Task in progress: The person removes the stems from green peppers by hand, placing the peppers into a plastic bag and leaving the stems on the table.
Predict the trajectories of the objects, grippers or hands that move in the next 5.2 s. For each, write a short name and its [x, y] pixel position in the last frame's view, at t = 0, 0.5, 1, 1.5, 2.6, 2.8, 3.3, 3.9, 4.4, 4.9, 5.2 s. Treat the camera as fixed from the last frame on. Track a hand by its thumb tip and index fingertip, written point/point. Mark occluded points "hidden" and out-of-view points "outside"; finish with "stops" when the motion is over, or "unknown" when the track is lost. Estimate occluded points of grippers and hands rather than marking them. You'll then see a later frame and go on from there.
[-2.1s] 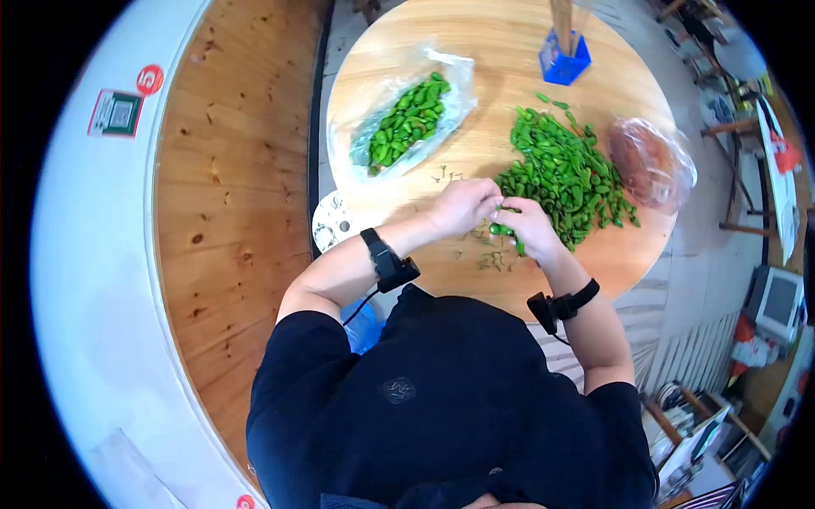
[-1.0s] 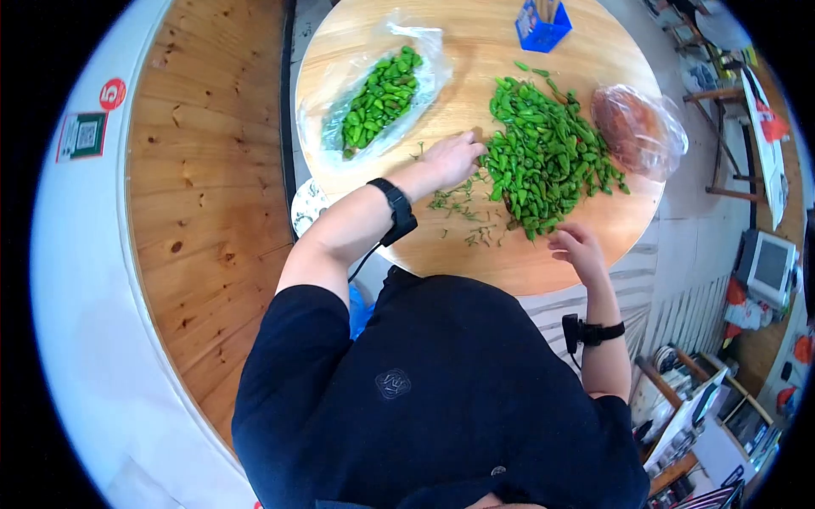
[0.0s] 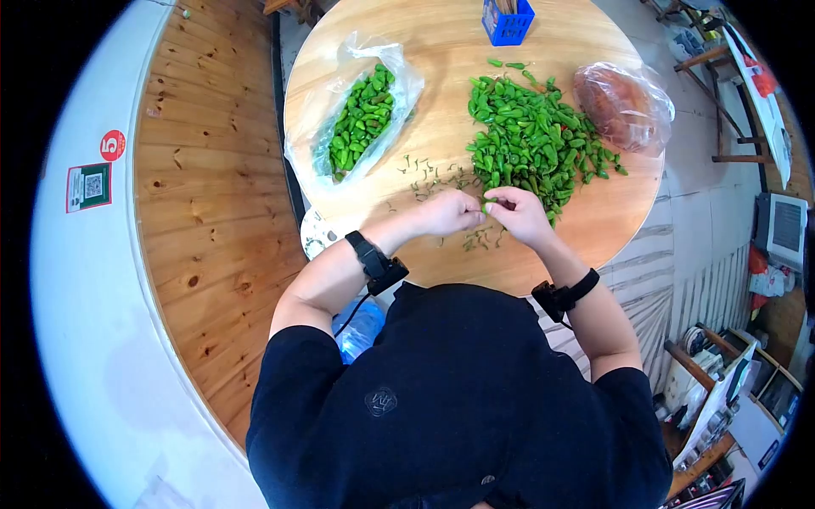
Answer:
handful of green peppers: hidden [529, 207] [495, 205] [524, 217] [489, 223] [495, 228] [512, 236] [521, 228] [528, 222] [526, 200] [510, 199]
green pepper: hidden hidden hidden hidden [485, 199] [487, 203] [500, 212] hidden hidden hidden hidden
green pepper: hidden hidden hidden hidden hidden hidden hidden hidden hidden [478, 156] [490, 188]
left hand: [480, 218]/[473, 223] [469, 143]/[459, 140] [473, 199]/[467, 204] [475, 152]/[472, 145] [478, 189]/[480, 194] [483, 198]/[478, 201] [480, 202]/[468, 196] [469, 189]/[466, 181] [474, 185]/[461, 182] [471, 160]/[467, 153] [478, 181]/[480, 180]
right hand: [489, 206]/[488, 201] [531, 190]/[526, 185] [481, 186]/[475, 183] [519, 202]/[519, 195] [479, 210]/[482, 212] [483, 217]/[491, 220] [498, 220]/[498, 219] [485, 190]/[486, 185] [519, 200]/[516, 203] [515, 188]/[510, 183] [500, 181]/[498, 183]

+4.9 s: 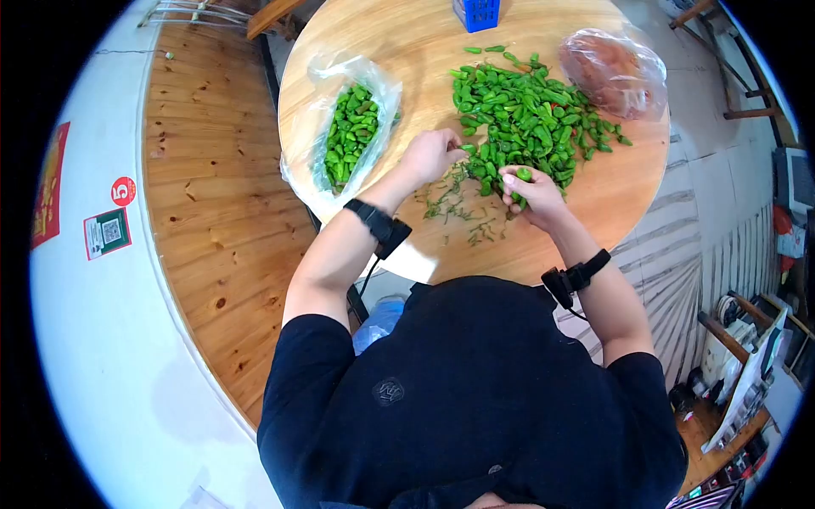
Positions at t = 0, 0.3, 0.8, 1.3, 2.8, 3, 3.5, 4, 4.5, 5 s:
handful of green peppers: [520, 188] [502, 190] [519, 190] hidden [523, 211] [530, 208] [493, 174] [524, 206] [537, 186] [459, 187]
green pepper: [467, 149] [481, 181] hidden hidden hidden hidden hidden hidden hidden hidden
green pepper: hidden hidden [468, 138] [477, 194] hidden hidden hidden hidden hidden hidden
green pepper: hidden hidden hidden [461, 123] [461, 123] [463, 123] [470, 181] hidden hidden hidden
green pepper: hidden hidden hidden hidden hidden hidden hidden hidden [464, 101] [444, 195]
left hand: [460, 155]/[455, 148] [468, 176]/[471, 174] [470, 146]/[463, 139] [467, 195]/[459, 209] [456, 144]/[452, 141] [458, 127]/[460, 116] [469, 191]/[464, 188] [467, 163]/[454, 164] [463, 110]/[461, 98] [437, 185]/[447, 187]
right hand: [507, 177]/[502, 173] [488, 173]/[488, 175] [506, 177]/[502, 172] [464, 209]/[469, 209] [514, 221]/[506, 213] [521, 196]/[515, 196] [472, 178]/[471, 172] [517, 192]/[508, 198] [524, 179]/[519, 168] [449, 204]/[448, 196]

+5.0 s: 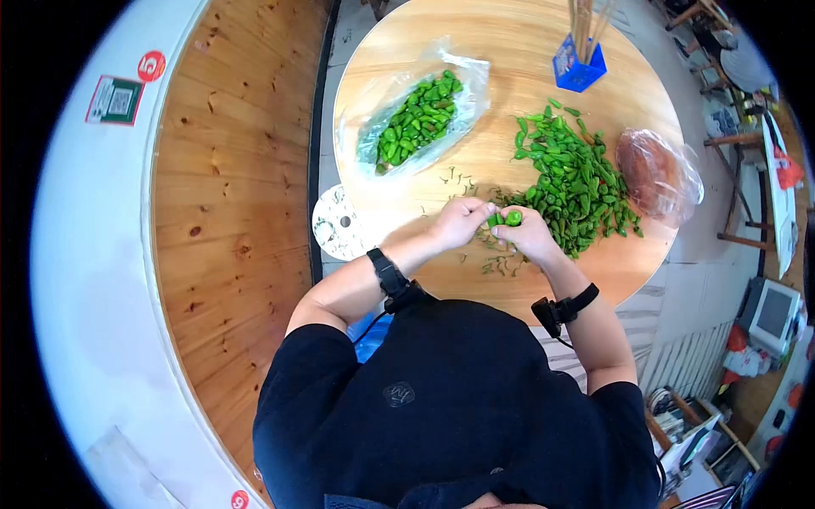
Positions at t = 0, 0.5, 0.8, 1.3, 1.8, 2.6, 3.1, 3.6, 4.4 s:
handful of green peppers: [509, 219] [439, 116] hidden hidden hidden hidden hidden hidden hidden
green pepper: hidden hidden hidden hidden [530, 156] [532, 155] [540, 214] hidden hidden
green pepper: hidden hidden hidden [523, 139] [523, 139] [523, 139] [523, 139] [526, 128] [518, 249]
left hand: [495, 209]/[498, 214] [435, 217]/[427, 228] [460, 229]/[451, 224] [532, 200]/[530, 189] [516, 229]/[508, 227] [521, 161]/[506, 155] [518, 224]/[513, 232] [525, 143]/[515, 130] [517, 235]/[511, 234]
right hand: [495, 230]/[495, 222] [430, 136]/[431, 110] [451, 110]/[454, 90] [589, 265]/[584, 261] [519, 227]/[517, 222] [543, 239]/[541, 239] [523, 216]/[525, 203] [553, 233]/[552, 235] [514, 260]/[515, 265]

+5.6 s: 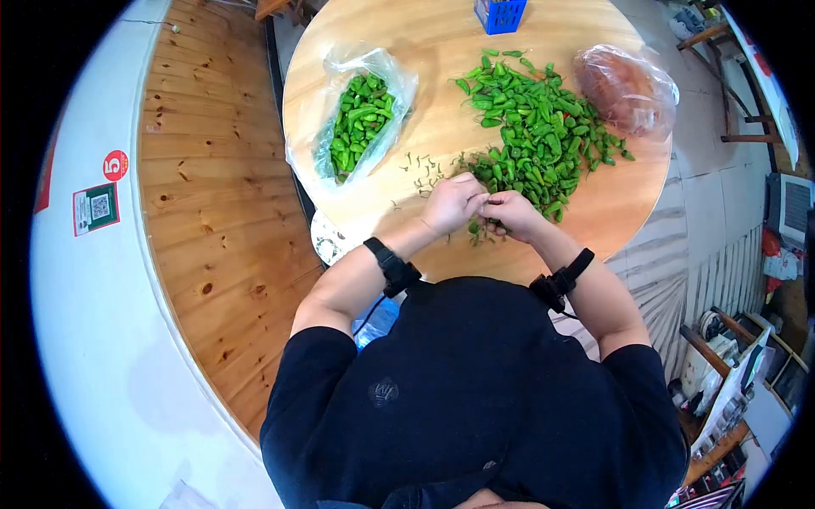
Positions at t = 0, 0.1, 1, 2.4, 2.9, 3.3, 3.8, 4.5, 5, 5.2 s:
handful of green peppers: hidden [512, 225] [531, 220] [538, 218] [503, 197] [497, 206] [527, 217] [480, 199] hidden hidden
left hand: [487, 198]/[480, 197] [473, 180]/[460, 178] [478, 167]/[483, 160] [481, 181]/[481, 170] [484, 199]/[490, 187] [488, 202]/[486, 198] [483, 175]/[469, 172] [471, 185]/[473, 191] [418, 201]/[413, 209] [435, 204]/[427, 207]
right hand: [479, 211]/[477, 214] [497, 210]/[492, 205] [522, 214]/[516, 204] [537, 205]/[531, 200] [483, 196]/[482, 190] [481, 219]/[485, 205] [522, 230]/[513, 214] [471, 209]/[473, 197] [353, 93]/[367, 76] [414, 123]/[411, 115]

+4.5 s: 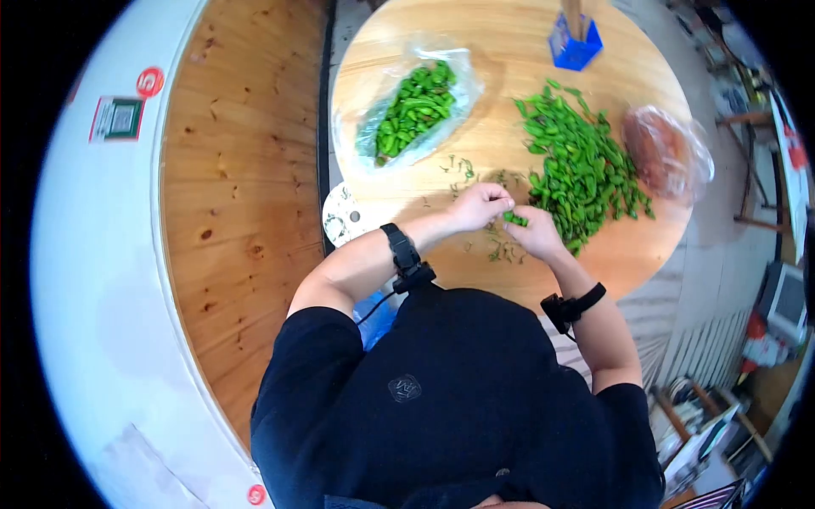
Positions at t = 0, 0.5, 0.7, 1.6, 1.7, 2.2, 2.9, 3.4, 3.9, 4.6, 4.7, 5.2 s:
handful of green peppers: hidden hidden hidden hidden hidden hidden hidden [554, 247] [567, 271] [532, 279] [527, 281] [562, 306]
green pepper: hidden hidden hidden [533, 175] [530, 221] [554, 264] hidden hidden hidden hidden hidden hidden
green pepper: hidden hidden hidden [517, 112] [517, 112] [517, 112] [517, 112] [530, 165] [536, 271] [518, 269] [521, 272] hidden
left hand: [510, 203]/[509, 209] [454, 204]/[446, 210] [467, 211]/[458, 212] [523, 179]/[523, 171] [523, 226]/[525, 221] [516, 224]/[511, 215] [515, 184]/[508, 179] [522, 177]/[514, 165] [530, 229]/[526, 209] [508, 221]/[511, 215] [513, 233]/[514, 228] [529, 220]/[528, 215]
right hand: [504, 225]/[507, 215] [430, 81]/[444, 71] [479, 129]/[475, 121] [560, 227]/[555, 221] [540, 219]/[535, 217] [555, 244]/[548, 252] [534, 248]/[530, 236] [554, 221]/[545, 221] [568, 250]/[562, 252] [506, 275]/[509, 266] [524, 267]/[517, 261] [566, 289]/[562, 290]

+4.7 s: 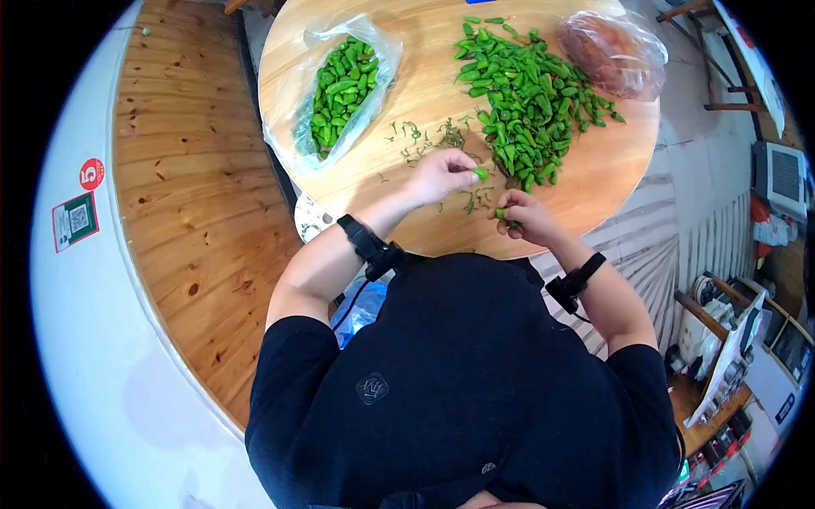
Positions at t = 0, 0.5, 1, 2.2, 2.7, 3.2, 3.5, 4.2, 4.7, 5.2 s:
handful of green peppers: [509, 221] [555, 236] [546, 222] [546, 197] [581, 212] [539, 205] [559, 210] [531, 196] [551, 195] [579, 209]
left hand: [477, 177]/[476, 172] [491, 159]/[488, 155] [507, 203]/[502, 201] [505, 188]/[501, 187] [494, 160]/[493, 147] [519, 206]/[511, 204] [489, 177]/[480, 173] [507, 188]/[504, 180] [480, 161]/[468, 152] [525, 136]/[513, 126]
right hand: [501, 209]/[493, 205] [553, 218]/[549, 220] [537, 206]/[525, 193] [532, 176]/[523, 177] [574, 192]/[558, 192] [519, 187]/[516, 191] [546, 193]/[536, 198] [513, 176]/[505, 174] [547, 179]/[536, 177] [576, 190]/[567, 186]

